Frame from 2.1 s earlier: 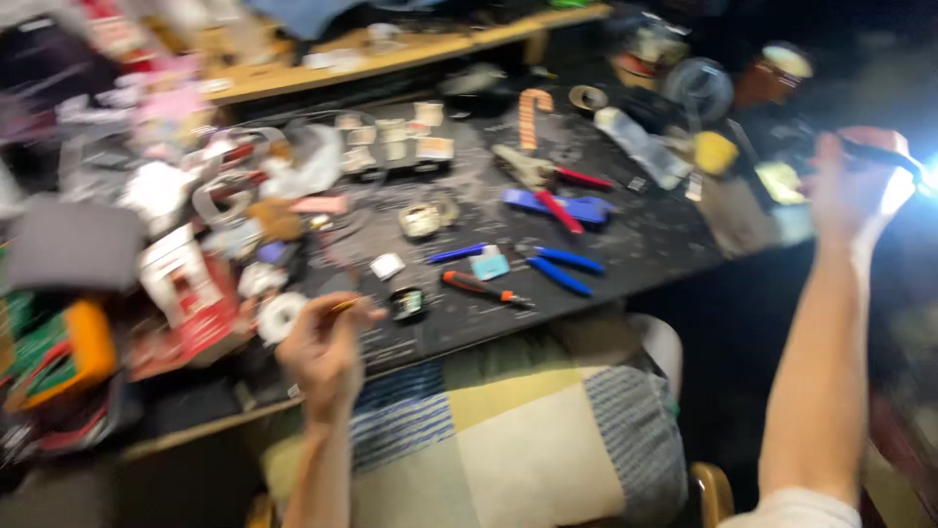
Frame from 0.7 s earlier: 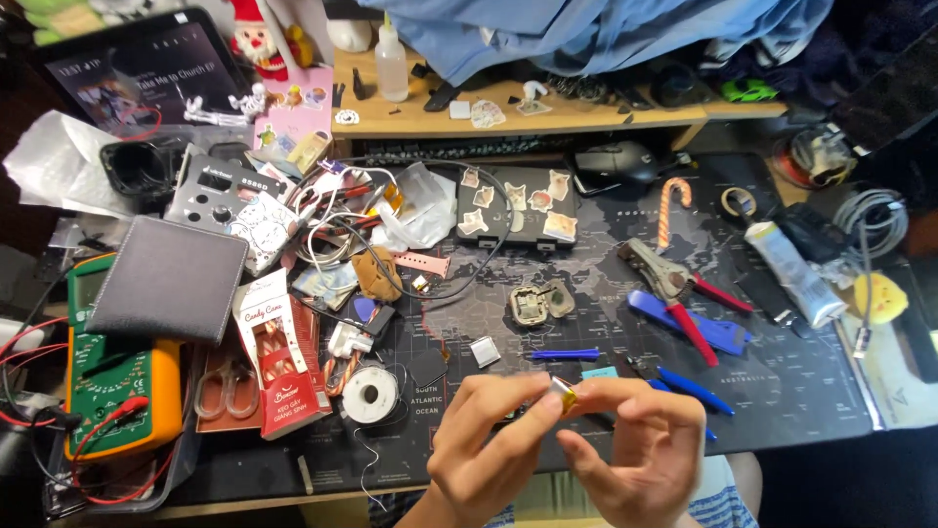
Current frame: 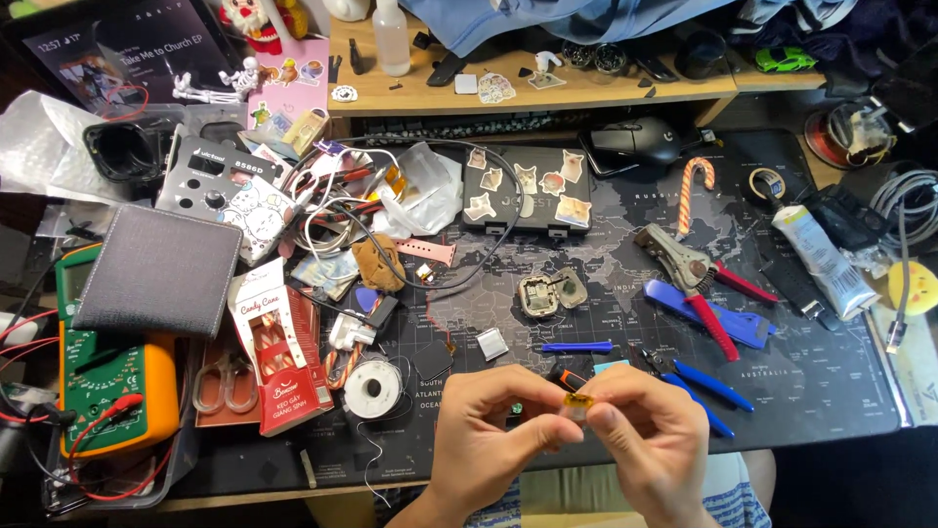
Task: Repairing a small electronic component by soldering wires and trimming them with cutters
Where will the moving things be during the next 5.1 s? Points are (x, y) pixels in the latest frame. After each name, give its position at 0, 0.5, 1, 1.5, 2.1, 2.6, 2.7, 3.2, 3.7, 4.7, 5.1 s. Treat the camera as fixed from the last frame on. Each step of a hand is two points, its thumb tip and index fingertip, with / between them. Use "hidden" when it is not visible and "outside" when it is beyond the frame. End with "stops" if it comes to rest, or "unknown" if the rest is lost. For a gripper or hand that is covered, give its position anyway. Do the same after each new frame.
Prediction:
small silver battery with yellow tape: (576, 406) (575, 412) (575, 419) (576, 425) (584, 416) (588, 406) (589, 404) (602, 418) (598, 419) (594, 420) (590, 416)
left hand: (585, 428)/(566, 414) (587, 444)/(563, 427) (600, 459)/(572, 438) (607, 456)/(574, 439) (602, 440)/(570, 430) (589, 411)/(588, 404) (583, 409)/(583, 394) (576, 446)/(592, 421) (577, 445)/(593, 433) (591, 435)/(583, 406) (584, 419)/(587, 403)
right hand: (598, 409)/(587, 409) (595, 411)/(587, 428) (600, 410)/(590, 428) (604, 410)/(599, 428) (611, 416)/(602, 421) (607, 410)/(595, 413) (605, 406)/(594, 401) (614, 437)/(601, 424) (608, 433)/(600, 419) (601, 449)/(660, 441) (597, 441)/(655, 438)

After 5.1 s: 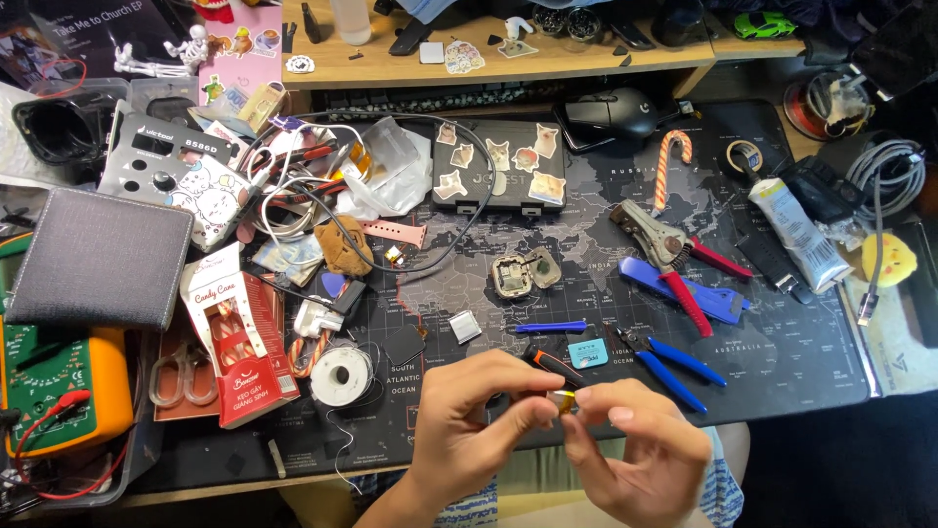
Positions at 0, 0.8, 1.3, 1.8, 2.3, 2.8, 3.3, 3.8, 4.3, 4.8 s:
small silver battery with yellow tape: (563, 399) (461, 351) (511, 356) (530, 373) (546, 401) (552, 411) (552, 414) stops
blue-handled flush cutters: (664, 362) (660, 370) (614, 426) (576, 407) (576, 438) (585, 454) (587, 460) (587, 462) stops
left hand: (555, 403)/(558, 386) (461, 361)/(452, 353) (510, 365)/(500, 350) (538, 383)/(528, 344) (555, 433)/(538, 388) (561, 445)/(545, 399) (558, 446)/(546, 403) (558, 445)/(548, 407) (557, 443)/(543, 407) (556, 444)/(542, 400)
right hand: (571, 422)/(627, 418) (644, 377)/(648, 336) (615, 430)/(610, 406) (579, 411)/(580, 407) (589, 423)/(588, 441) (592, 427)/(604, 461) (589, 428)/(591, 469) (593, 430)/(578, 468) stops

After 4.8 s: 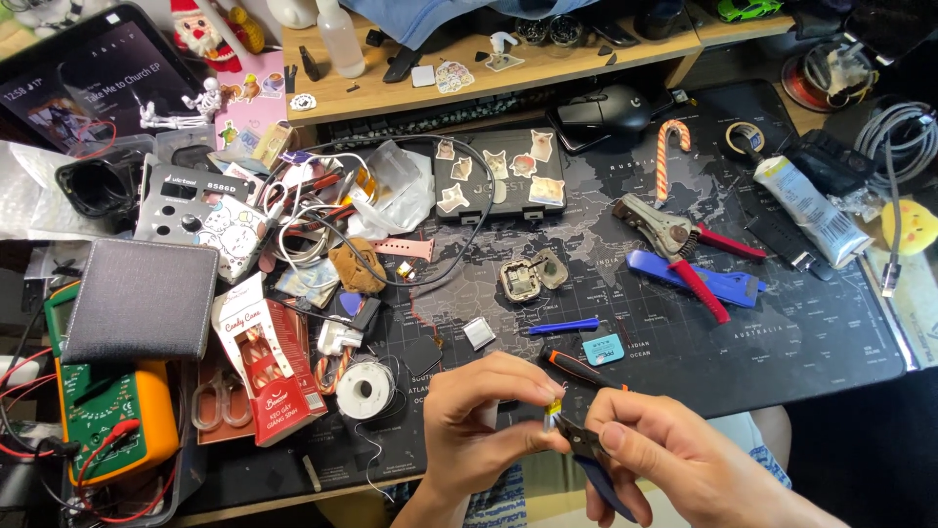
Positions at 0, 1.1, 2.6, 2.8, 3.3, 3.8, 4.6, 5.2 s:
small silver battery with yellow tape: (553, 414) (550, 416) (536, 402) (536, 403) (533, 402) (532, 401) (530, 410) (532, 412)
blue-handled flush cutters: (594, 461) (592, 461) (624, 406) stops
left hand: (565, 441)/(548, 399) (561, 443)/(549, 403) (541, 413)/(534, 391) (541, 412)/(534, 392) (536, 407)/(533, 393) (524, 401)/(526, 391) (527, 414)/(527, 401) (528, 409)/(527, 400)
right hand: (602, 431)/(594, 464) (600, 431)/(593, 464) (595, 426)/(636, 417) (594, 427)/(637, 416) (596, 436)/(628, 411) (873, 409)/(889, 340) (596, 427)/(638, 418) (594, 439)/(644, 421)

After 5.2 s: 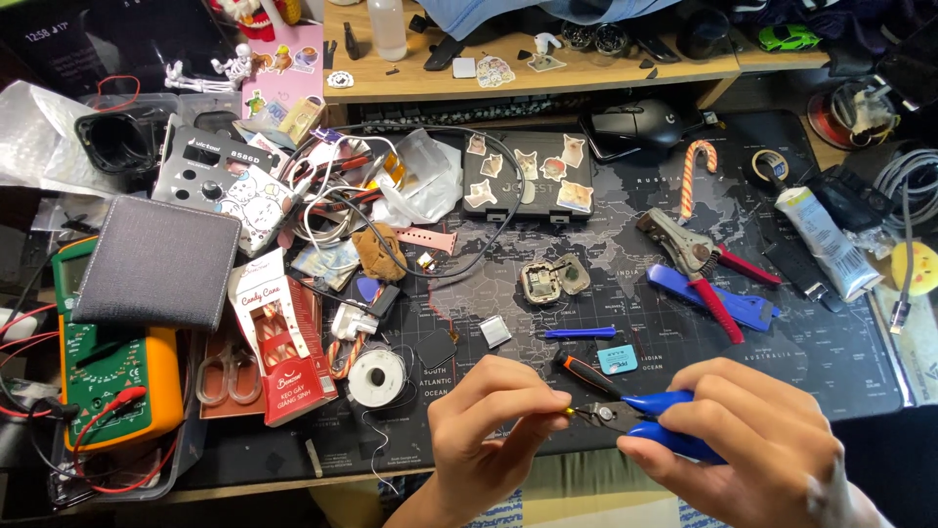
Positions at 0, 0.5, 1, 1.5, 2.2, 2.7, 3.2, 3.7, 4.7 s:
small silver battery with yellow tape: (566, 412) (568, 421) (566, 412) (566, 409) (564, 402) (568, 403) (584, 408) (595, 422) (602, 432)
blue-handled flush cutters: (651, 418) (663, 417) (666, 424) (656, 434) (650, 429) (651, 428) (703, 430) (681, 356) (678, 357)
left hand: (561, 409)/(562, 400) (554, 414)/(560, 415) (558, 417)/(553, 417) (567, 426)/(553, 417) (561, 416)/(559, 417) (560, 417)/(561, 424) (575, 423)/(567, 412) (581, 426)/(584, 422) (589, 418)/(597, 421)
right hand: (620, 444)/(671, 430) (646, 430)/(677, 415) (626, 441)/(678, 441) (613, 444)/(668, 445) (608, 440)/(672, 439) (613, 449)/(682, 445) (666, 443)/(723, 428) (667, 357)/(692, 365) (606, 438)/(657, 443)

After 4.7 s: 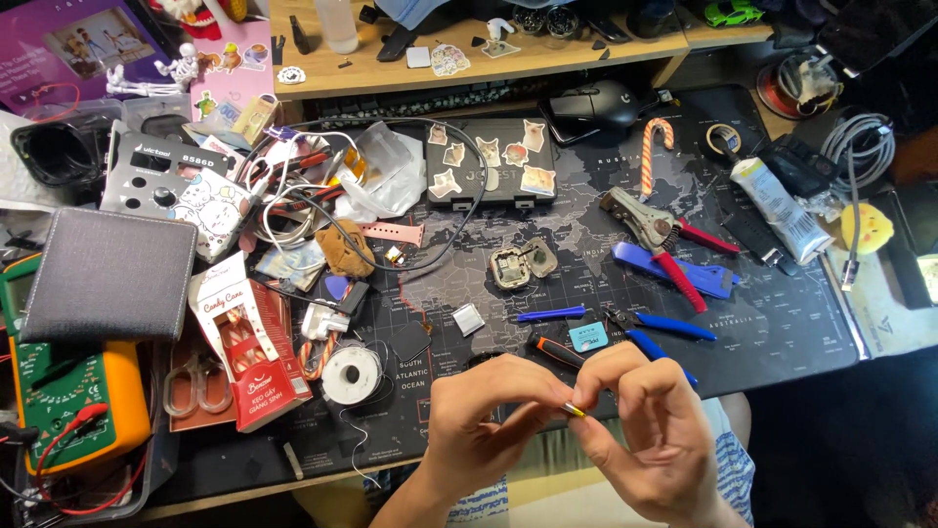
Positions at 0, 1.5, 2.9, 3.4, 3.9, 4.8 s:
small silver battery with yellow tape: (573, 411) outside outside outside outside outside
left hand: (559, 399)/(566, 400) outside outside outside outside outside
right hand: (578, 416)/(626, 417) outside outside outside outside outside

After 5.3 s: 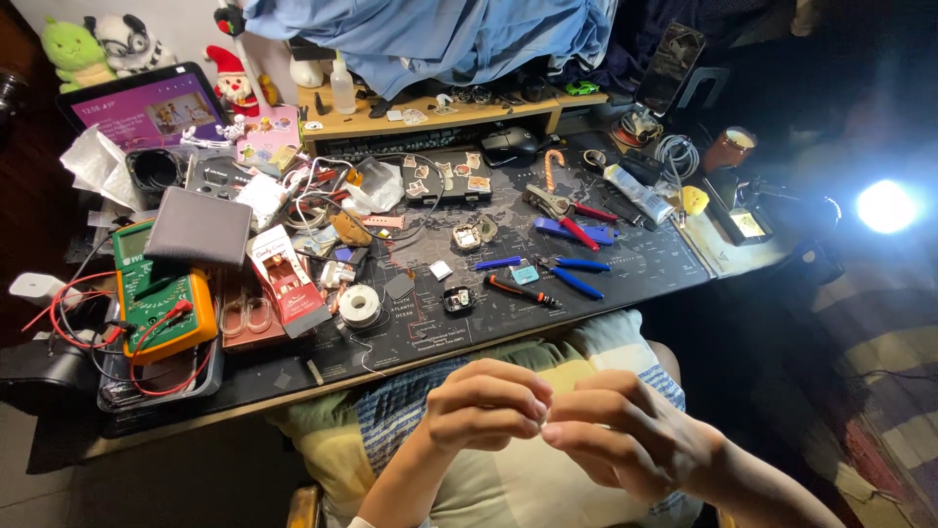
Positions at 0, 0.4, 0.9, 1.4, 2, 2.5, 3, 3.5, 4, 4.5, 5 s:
small silver battery with yellow tape: (544, 419) (556, 423) (571, 428) (570, 433) (563, 424) (562, 422) (560, 417) (554, 414) (555, 413) stops
left hand: (514, 425)/(537, 421) (528, 432)/(535, 430) (557, 444)/(559, 456) (556, 442)/(543, 453) (533, 421)/(553, 412) (541, 404)/(559, 396) (538, 402)/(555, 394) (527, 398)/(548, 387) (538, 398)/(549, 389) (536, 398)/(547, 388) (545, 394)/(549, 388)
right hand: (566, 438)/(556, 428) (601, 458)/(553, 441) (572, 456)/(595, 411) (592, 444)/(640, 451) (588, 429)/(620, 452) (585, 441)/(579, 436) (571, 419)/(583, 417) (564, 408)/(551, 392) (562, 400)/(570, 395) (566, 406)/(551, 389) (569, 400)/(556, 380)

